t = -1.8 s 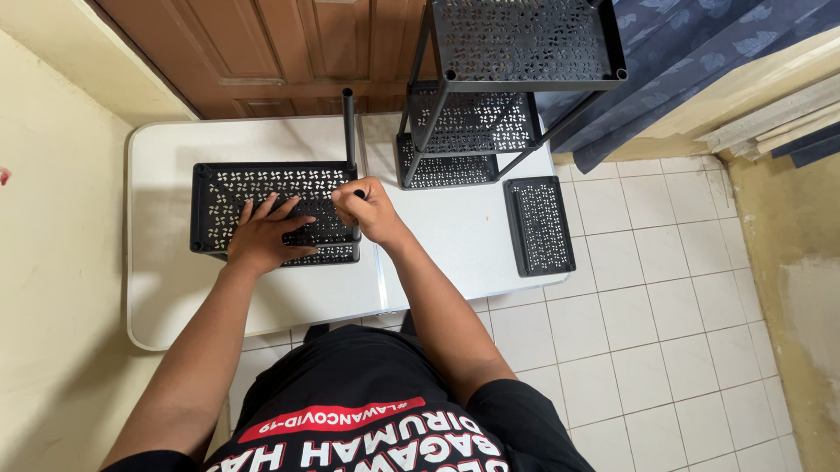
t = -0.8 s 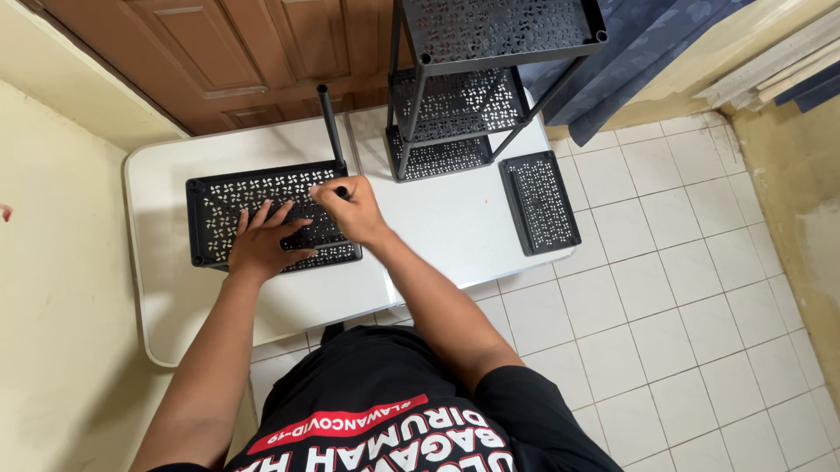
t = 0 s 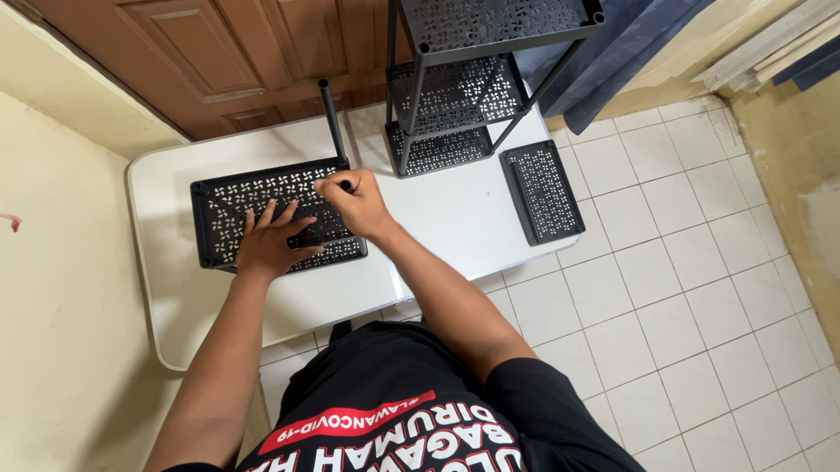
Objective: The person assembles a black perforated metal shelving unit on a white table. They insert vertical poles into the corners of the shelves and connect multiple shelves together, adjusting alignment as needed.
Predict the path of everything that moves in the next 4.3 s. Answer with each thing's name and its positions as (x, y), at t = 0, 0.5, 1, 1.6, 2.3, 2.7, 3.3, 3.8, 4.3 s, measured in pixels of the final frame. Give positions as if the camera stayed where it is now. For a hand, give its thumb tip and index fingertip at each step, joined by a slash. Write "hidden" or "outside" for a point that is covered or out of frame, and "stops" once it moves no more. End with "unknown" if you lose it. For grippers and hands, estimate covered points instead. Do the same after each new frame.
right hand: (318, 183)/(329, 206) (329, 180)/(335, 199) (328, 191)/(356, 202) (328, 166)/(331, 187) (319, 174)/(343, 195) (319, 183)/(337, 201) (318, 191)/(349, 205) stops

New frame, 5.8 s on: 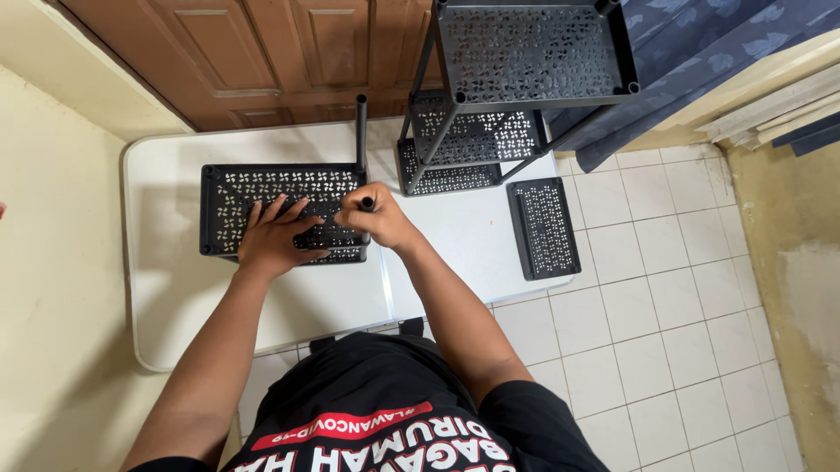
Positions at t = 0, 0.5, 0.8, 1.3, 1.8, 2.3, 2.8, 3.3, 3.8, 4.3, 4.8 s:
right hand: (343, 216)/(374, 219) (345, 205)/(356, 217) (342, 213)/(366, 220) (337, 204)/(346, 218) (327, 223)/(347, 237) (330, 201)/(341, 223) (325, 194)/(346, 215) (336, 181)/(347, 213) (322, 196)/(343, 213) (327, 209)/(345, 233) (328, 216)/(349, 233)

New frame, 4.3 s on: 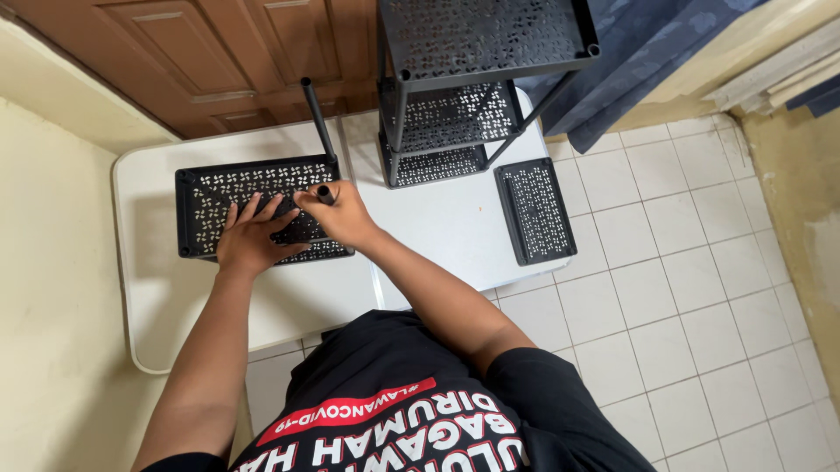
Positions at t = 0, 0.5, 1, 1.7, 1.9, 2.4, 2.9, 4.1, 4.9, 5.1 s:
right hand: (298, 197)/(318, 219) (299, 203)/(322, 219) (302, 204)/(331, 218) (307, 210)/(330, 219) (303, 202)/(331, 216) (304, 197)/(320, 213) (298, 205)/(326, 216) (295, 194)/(322, 210) (295, 197)/(330, 207) (295, 191)/(324, 213)

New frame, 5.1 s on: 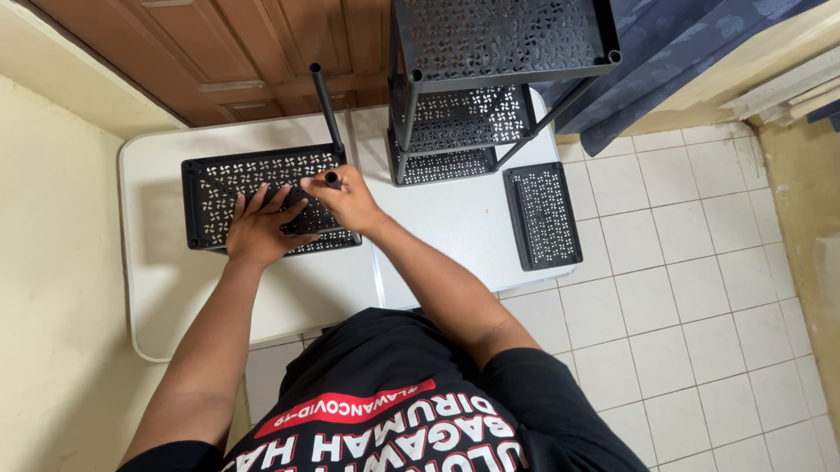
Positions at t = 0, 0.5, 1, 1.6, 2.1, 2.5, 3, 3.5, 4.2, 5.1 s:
black pole: (341, 202) (338, 201) (341, 205) (338, 198) (335, 188) (337, 200) (333, 193) (330, 189) (339, 192) (426, 206)
right hand: (303, 181)/(332, 204) (310, 166)/(325, 197) (317, 176)/(324, 207) (319, 172)/(323, 187) (303, 163)/(332, 178) (309, 154)/(326, 190) (317, 154)/(325, 173) (309, 163)/(338, 179) (317, 161)/(319, 187) (457, 179)/(451, 195)

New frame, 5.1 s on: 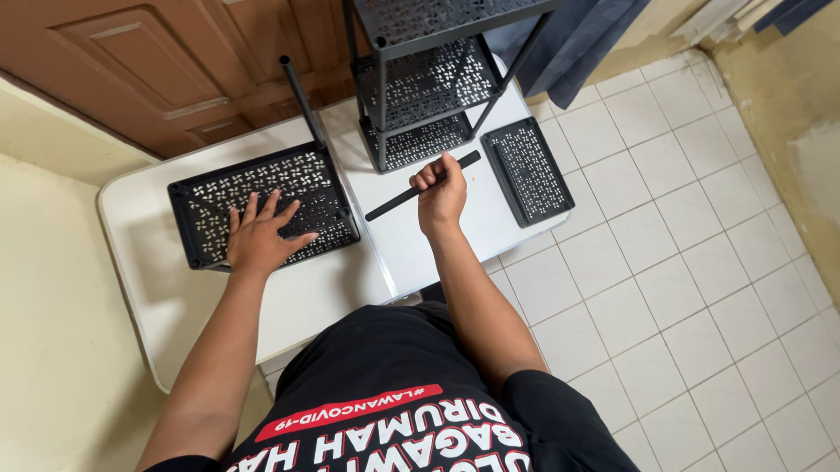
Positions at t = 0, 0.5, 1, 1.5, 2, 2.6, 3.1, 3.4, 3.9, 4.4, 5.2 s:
black pole: (423, 186) (448, 189) (449, 188) (443, 190) (435, 196) (423, 203) (418, 206) (417, 207) (417, 207) (414, 210) (424, 214)
right hand: (447, 153)/(444, 171) (468, 157)/(464, 173) (463, 157)/(462, 174) (457, 159)/(457, 177) (450, 164)/(451, 182) (433, 173)/(435, 190) (426, 176)/(429, 191) (424, 177)/(428, 192) (423, 176)/(427, 190) (417, 179)/(421, 193) (425, 178)/(438, 198)

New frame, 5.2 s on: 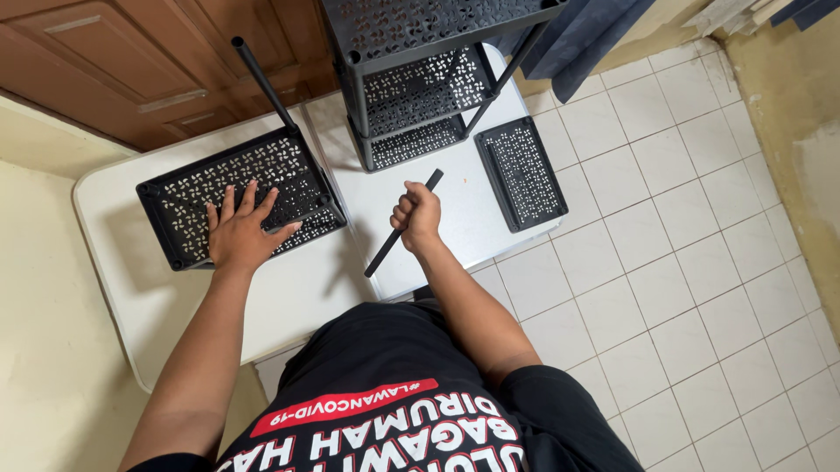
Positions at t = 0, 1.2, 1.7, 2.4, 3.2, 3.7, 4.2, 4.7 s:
black pole: (404, 223) (481, 197) (519, 215) (510, 185) (516, 184) (518, 192) stops
black two-tier perforated shelf unit: (232, 198) (258, 188) (274, 187) (274, 187) (274, 187) (274, 187) (237, 194) (250, 210)
left hand: (300, 229)/(274, 191) (310, 215)/(283, 187) (462, 205)/(457, 187) (510, 187)/(512, 165) (507, 185)/(509, 161) (429, 198)/(425, 175) (240, 249)/(222, 229) (245, 268)/(237, 254)
right hand: (410, 182)/(422, 204) (491, 186)/(490, 174) (541, 223)/(543, 216) (546, 195)/(546, 181) (544, 190)/(551, 182) (488, 185)/(486, 181) (345, 186)/(344, 172) (336, 204)/(333, 177)

